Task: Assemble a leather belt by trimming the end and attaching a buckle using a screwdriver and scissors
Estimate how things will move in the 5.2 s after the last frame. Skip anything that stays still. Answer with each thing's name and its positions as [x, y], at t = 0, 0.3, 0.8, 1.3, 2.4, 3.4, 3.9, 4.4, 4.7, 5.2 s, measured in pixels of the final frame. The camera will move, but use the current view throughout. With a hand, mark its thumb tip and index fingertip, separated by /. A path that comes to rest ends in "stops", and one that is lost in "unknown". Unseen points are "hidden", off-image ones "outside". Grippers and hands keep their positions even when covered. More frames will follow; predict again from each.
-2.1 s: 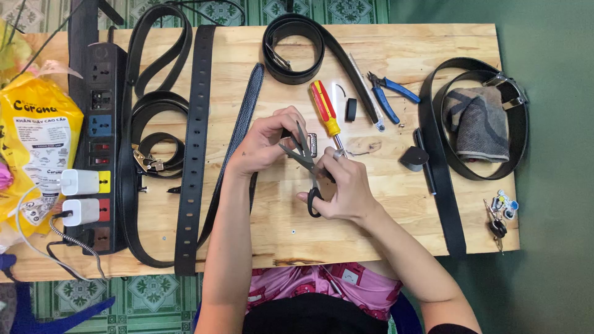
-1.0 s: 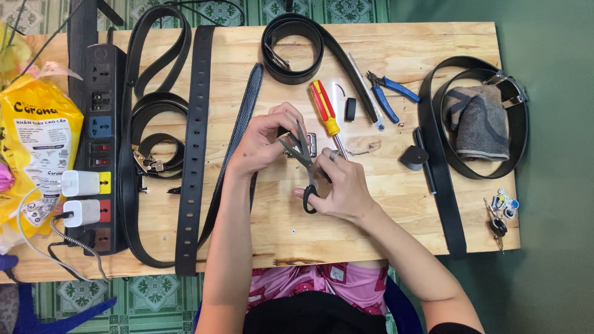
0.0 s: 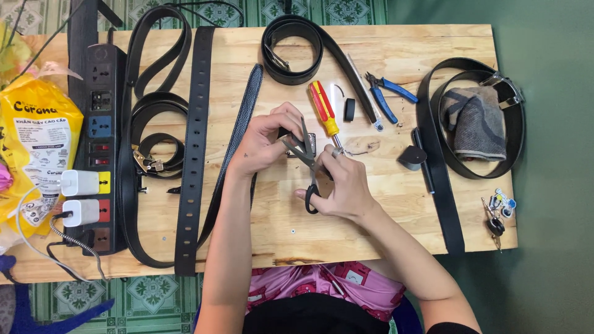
black-handled scissors: [312, 163] [311, 164] [309, 163] [311, 163] [311, 160] [311, 164] [305, 170] [305, 173] [320, 156] [316, 148]
black leather strap with handwriting: [253, 185] [255, 186] [252, 185] [249, 186] [253, 185] [250, 179] [237, 184] [232, 188] [239, 181] [256, 132]
left hand: [305, 138]/[300, 139] [306, 138]/[301, 140] [310, 139]/[305, 140] [305, 136]/[300, 140] [310, 137]/[305, 140] [285, 120]/[284, 122] [278, 123]/[279, 126] [275, 126]/[276, 130] [274, 108]/[277, 103] [295, 120]/[291, 101]
right hand: [295, 193]/[320, 175] [295, 192]/[319, 178] [293, 190]/[318, 179] [294, 194]/[319, 176] [296, 191]/[321, 177] [301, 197]/[319, 184] [299, 201]/[319, 192] [297, 205]/[316, 198] [302, 188]/[322, 181] [317, 169]/[330, 164]

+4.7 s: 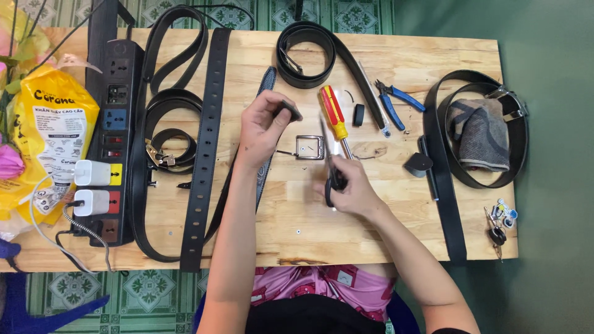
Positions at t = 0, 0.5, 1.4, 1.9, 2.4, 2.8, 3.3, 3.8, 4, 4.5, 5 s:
black-handled scissors: [329, 158] [326, 149] [343, 138] [345, 136] [346, 132] [341, 124] [342, 135] [339, 149] stops
black leather strap with handwriting: [263, 172] [285, 126] [287, 121] [289, 155] stops
left hand: [290, 107]/[292, 103] [310, 120]/[307, 101] [306, 106]/[307, 100] [317, 113]/[317, 101] [346, 136]/[341, 124] [344, 130]/[341, 127] [344, 142]/[341, 139] [338, 157]/[335, 154] [338, 158]/[337, 156] stops
right hand: [310, 187]/[331, 182] [326, 170]/[339, 166] [335, 157]/[349, 151] [336, 158]/[356, 146] [330, 154]/[355, 139] [370, 135]/[381, 123] [362, 133]/[369, 122] [342, 148]/[345, 144] [340, 150]/[344, 146] [344, 142]/[349, 148] [370, 126]/[369, 129]

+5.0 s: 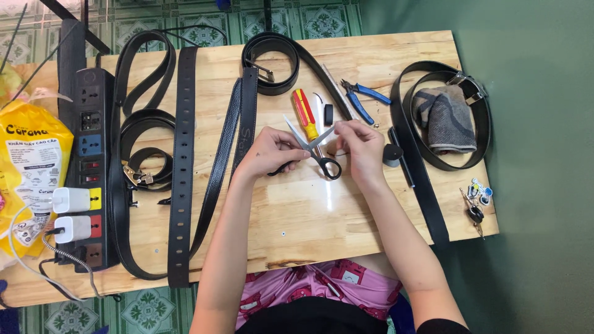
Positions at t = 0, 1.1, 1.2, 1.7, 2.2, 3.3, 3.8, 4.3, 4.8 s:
black-handled scissors: [310, 148] [313, 147] [313, 147] [311, 150] [313, 150] [300, 132] [308, 129] [295, 118] [287, 120]
left hand: [306, 159]/[305, 156] [308, 158]/[308, 156] [307, 159]/[307, 156] [308, 160]/[308, 157] [309, 162]/[309, 158] [300, 140]/[295, 140] [307, 133]/[307, 133] [294, 120]/[296, 113] [278, 118]/[290, 103]
right hand: [336, 123]/[336, 126] [327, 129]/[326, 138] [333, 126]/[330, 131] [312, 144]/[316, 139] [337, 122]/[338, 124] [352, 116]/[340, 124] [347, 114]/[339, 116] [333, 128]/[339, 122] [324, 128]/[329, 125]

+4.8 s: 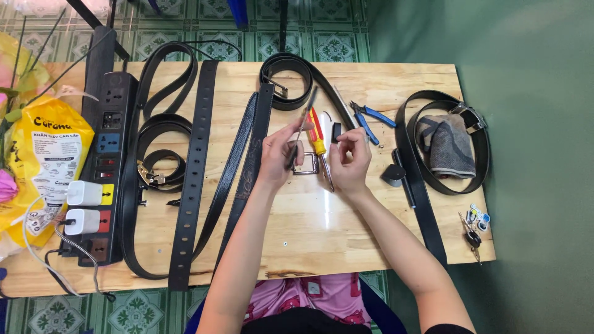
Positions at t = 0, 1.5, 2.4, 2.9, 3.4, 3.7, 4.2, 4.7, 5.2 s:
black-handled scissors: [299, 132] [309, 128] [306, 126] [317, 133] stops
left hand: [291, 129]/[303, 116] [308, 133]/[292, 113] [306, 129]/[292, 116] [318, 136]/[302, 114] [313, 135]/[308, 122] [314, 134]/[310, 124] [316, 138]/[304, 119] [319, 141]/[294, 107] [316, 142]/[283, 99]
right hand: [333, 142]/[338, 139] [324, 143]/[323, 144] [327, 139]/[335, 122] [337, 135]/[336, 135] [341, 134]/[341, 135] [343, 132]/[341, 136] [340, 135]/[339, 137] [342, 136]/[340, 138] [347, 135]/[345, 137]

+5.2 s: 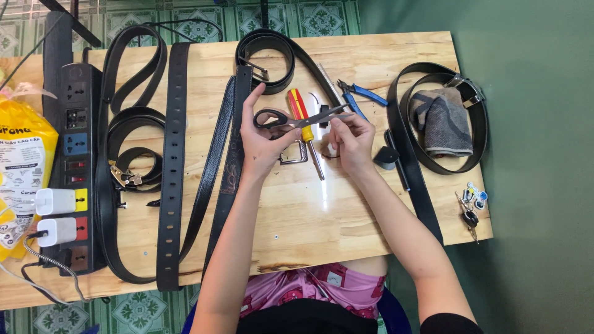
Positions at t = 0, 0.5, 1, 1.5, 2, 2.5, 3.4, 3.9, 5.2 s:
left hand: [300, 131]/[260, 85] [300, 129]/[278, 106] [303, 126]/[298, 128] [302, 128]/[301, 135] [302, 131]/[298, 134] [305, 128]/[298, 124] [304, 126]/[298, 124] [303, 126]/[301, 125] [298, 122]/[294, 123]
right hand: [334, 121]/[332, 123] [334, 119]/[332, 120] [336, 117]/[331, 107] [339, 116]/[333, 107] [341, 118]/[335, 109] [313, 134]/[318, 121] [309, 144]/[310, 136] [310, 143]/[311, 135] [313, 135]/[315, 131]

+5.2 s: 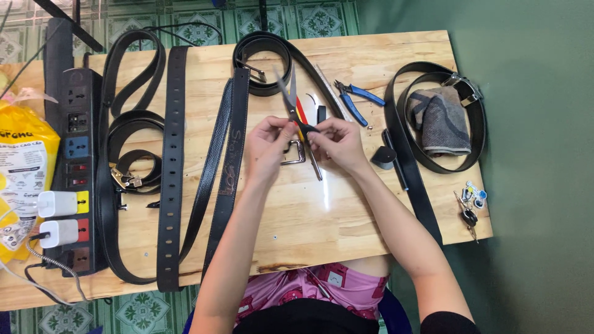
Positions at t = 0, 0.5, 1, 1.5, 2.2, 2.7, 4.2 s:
black-handled scissors: [294, 115] [303, 118] [300, 122] [312, 137] [349, 123] [352, 121] [343, 122]
left hand: [295, 123]/[292, 123] [305, 125]/[301, 125] [301, 123]/[296, 124] [313, 137]/[308, 136] [265, 115]/[266, 119] stops
right hand: [311, 135]/[312, 131] [304, 144]/[306, 144] [304, 144]/[305, 142] [302, 166]/[302, 161] [315, 137]/[321, 145] [317, 140]/[319, 142] [308, 140]/[319, 122]

